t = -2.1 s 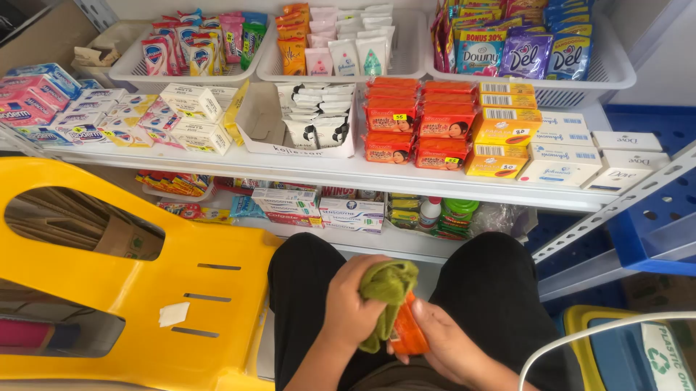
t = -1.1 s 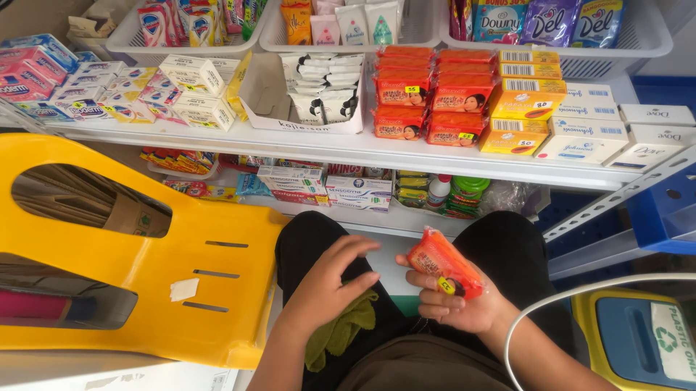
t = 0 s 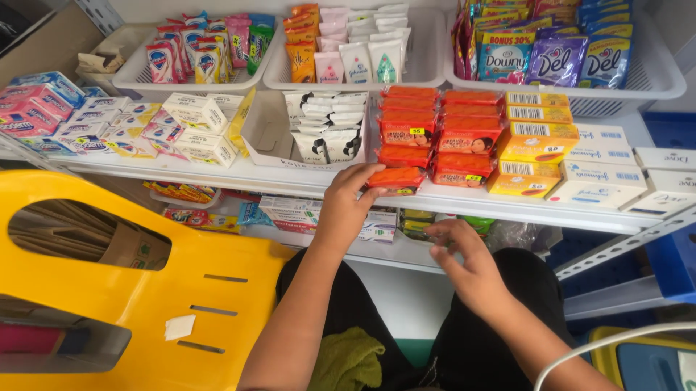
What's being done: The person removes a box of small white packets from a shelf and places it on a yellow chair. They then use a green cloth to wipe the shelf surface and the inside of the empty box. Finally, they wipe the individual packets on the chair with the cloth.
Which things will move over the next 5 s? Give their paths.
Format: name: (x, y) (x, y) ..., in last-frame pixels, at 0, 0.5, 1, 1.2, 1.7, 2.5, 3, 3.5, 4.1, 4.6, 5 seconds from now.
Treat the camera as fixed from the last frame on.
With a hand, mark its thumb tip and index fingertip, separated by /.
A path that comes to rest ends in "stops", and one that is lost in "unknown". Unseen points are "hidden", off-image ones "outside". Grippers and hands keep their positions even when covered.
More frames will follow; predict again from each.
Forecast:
orange wrapped soap bar: (394, 180) (399, 174) stops
open white cardboard box: (306, 131) (306, 131) (306, 131) (306, 131) (306, 131) (306, 131) (306, 131) (306, 131) (306, 135) (300, 141) (295, 151)
left hand: (388, 191)/(383, 165) (390, 177)/(386, 157) (394, 173)/(395, 149) (395, 171)/(396, 148) (395, 169)/(396, 146) (396, 176)/(394, 144) (388, 188)/(386, 152) (262, 156)/(239, 154) (257, 155)/(241, 140) (254, 174)/(243, 156) (247, 183)/(234, 160)
right hand: (430, 252)/(425, 230) (402, 234)/(398, 198) (402, 232)/(401, 191) (403, 230)/(402, 191) (403, 229)/(403, 190) (402, 231)/(401, 190) (402, 234)/(403, 193) (398, 239)/(399, 202) (364, 247)/(356, 229) (340, 204)/(328, 204) (342, 185)/(328, 191)

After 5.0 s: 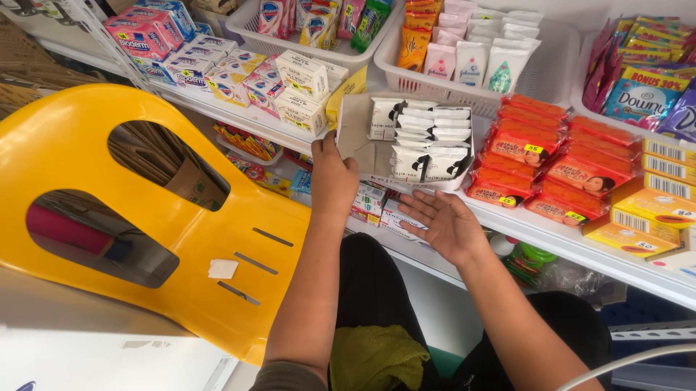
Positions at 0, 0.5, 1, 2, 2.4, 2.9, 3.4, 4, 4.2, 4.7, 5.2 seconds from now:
green cloth: (376, 357) (376, 357) (376, 357) (376, 357) (376, 357) (376, 357) (376, 357) (376, 357) (376, 357) (376, 357) (377, 331)
open white cardboard box: (405, 142) (396, 149) (386, 162) (348, 193) (277, 223) (236, 254) (237, 255) (236, 259) (236, 258) (236, 259) (247, 258)
left hand: (343, 161)/(334, 134) (348, 179)/(322, 147) (342, 205)/(309, 161) (308, 254)/(265, 200) (246, 290)/(198, 244) (224, 308)/(179, 282) (237, 301)/(195, 285) (239, 301)/(199, 289) (241, 301)/(201, 294) (239, 296)/(199, 302) (357, 372)/(356, 303)
right hand: (441, 191)/(415, 191) (457, 178)/(414, 191) (474, 168)/(414, 187) (422, 185)/(396, 181) (349, 200)/(328, 201) (270, 202)/(262, 210) (257, 225)/(270, 218) (266, 218)/(272, 220) (262, 221)/(271, 222) (268, 230)/(281, 230) (321, 245)/(308, 239)

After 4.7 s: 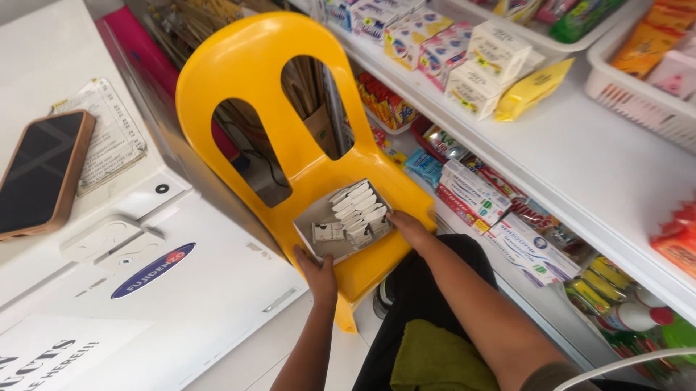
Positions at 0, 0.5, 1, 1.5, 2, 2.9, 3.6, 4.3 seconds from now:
green cloth: (437, 357) (459, 358) (507, 320) (606, 153) (653, 172) (611, 157) (688, 163) (648, 206)
left hand: (333, 258)/(296, 246) outside/(465, 330) (531, 328)/(532, 298) (639, 180)/(636, 122) (681, 214)/(680, 177) (623, 195)/(614, 161) (690, 191)/(686, 155) (605, 228)/(628, 201)
right hand: (383, 209)/(390, 211) (441, 250)/(426, 237) (572, 353)/(530, 313) (544, 309)/(517, 306) unknown

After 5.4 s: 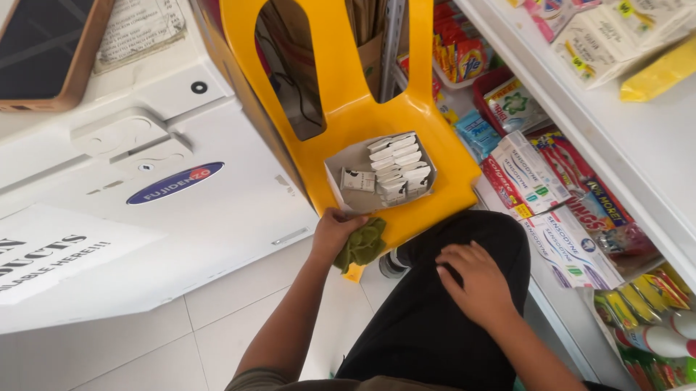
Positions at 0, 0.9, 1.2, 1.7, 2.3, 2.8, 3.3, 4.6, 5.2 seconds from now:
green cloth: (361, 243) (375, 202) stops
open white cardboard box: (380, 174) (381, 166) (393, 166) (396, 169) (401, 170) stops
single small white packet: (358, 180) (358, 180) (358, 180) (358, 180) (383, 164) (383, 152) (332, 156) (344, 172) (344, 172)
bunch of small white packets: (390, 185) (390, 185) (390, 185) (390, 185) (390, 185) (390, 185) (390, 185) (408, 183) (411, 177)
left hand: (367, 221)/(350, 224) (350, 194)/(333, 176) (358, 184)/(345, 171) (361, 189)/(355, 165) (384, 172)/(375, 156) (384, 162)/(384, 142) (330, 155)/(335, 150) (415, 202)/(398, 152) (420, 202)/(409, 162)
right hand: (441, 272)/(440, 261) (430, 178)/(431, 187) (436, 188)/(440, 195) (438, 189)/(449, 165) (440, 190)/(436, 178) (443, 190)/(450, 172) (441, 192)/(450, 179) stops

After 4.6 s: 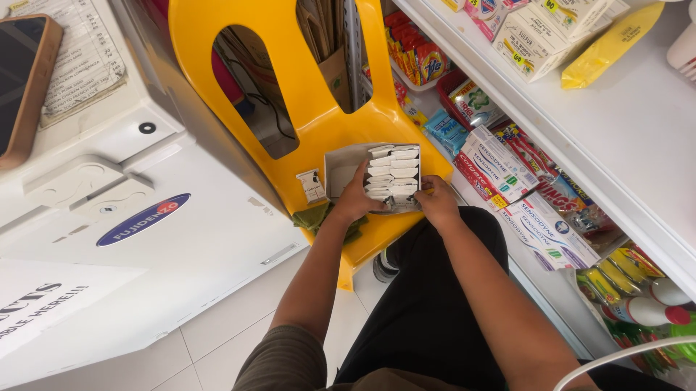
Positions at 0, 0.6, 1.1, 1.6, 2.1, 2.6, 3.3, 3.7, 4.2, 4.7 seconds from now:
open white cardboard box: (373, 179) (374, 177) (374, 175) (374, 175) (375, 176) (375, 174) (375, 175) (391, 172) stops
bunch of small white packets: (380, 188) (381, 183) (297, 138) (309, 146) (314, 147) (320, 145) stops
small bunch of white packets: (381, 159) (381, 159) (381, 159) (381, 159) (381, 159) (387, 150) (326, 143) (313, 164) (332, 158) (340, 164)
row of small white packets: (405, 174) (405, 174) (405, 174) (405, 174) (405, 174) (405, 174) (405, 174) (405, 174) (405, 174) (424, 158)
left hand: (389, 206)/(367, 158) (394, 206)/(379, 167) (318, 142)/(282, 127) (322, 151)/(295, 134) (317, 153)/(314, 136) (382, 172)/(372, 144) (335, 150)/(303, 130) (326, 169)/(306, 153) (336, 166)/(331, 145) (424, 197)/(409, 143)
right hand: (418, 193)/(423, 180) (419, 192)/(425, 179) (419, 191)/(425, 178) (419, 192)/(425, 179) (421, 191)/(426, 179) (420, 191)/(425, 179) (426, 192)/(428, 185) (442, 185)/(441, 178) (440, 179)/(445, 176) (435, 177)/(441, 172)

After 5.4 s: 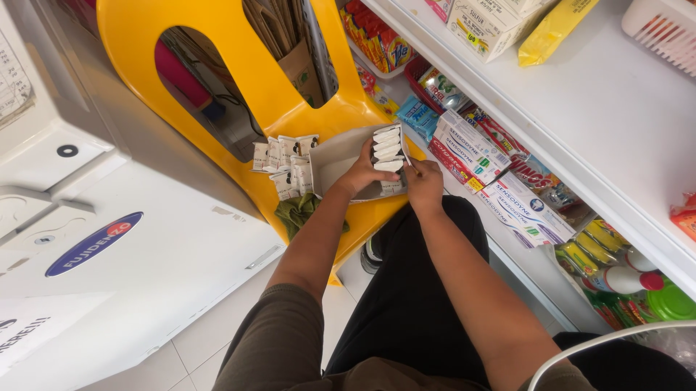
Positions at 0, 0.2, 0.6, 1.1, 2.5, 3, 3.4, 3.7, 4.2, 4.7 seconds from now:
green cloth: (297, 214) (297, 214) (297, 214) (297, 214) (297, 214) (297, 214) (297, 214) (297, 214) (297, 214) (339, 248)
open white cardboard box: (359, 165) (360, 164) (364, 165) (373, 171) (438, 178) (433, 188) (432, 188) (449, 213) (449, 252) (435, 264)
row of small white packets: (388, 153) (387, 150) (388, 152) (386, 160) (310, 199) (347, 182) (348, 172) (360, 172) (351, 162) (347, 165)
left hand: (402, 177)/(377, 138) (400, 174)/(380, 137) (391, 158)/(386, 138) (390, 169)/(387, 153) (282, 201)/(307, 186) (340, 163)/(346, 175) (358, 149)/(348, 167) (379, 163)/(343, 154) (366, 188)/(341, 145) (315, 214)/(306, 209)
right hand: (407, 162)/(407, 157) (404, 160)/(406, 152) (398, 165)/(409, 142) (396, 165)/(427, 143) (480, 208)/(499, 195) (481, 219)/(499, 206) (480, 222)/(498, 207) (494, 254)/(504, 235) (477, 316)/(523, 252) (466, 317)/(517, 257)

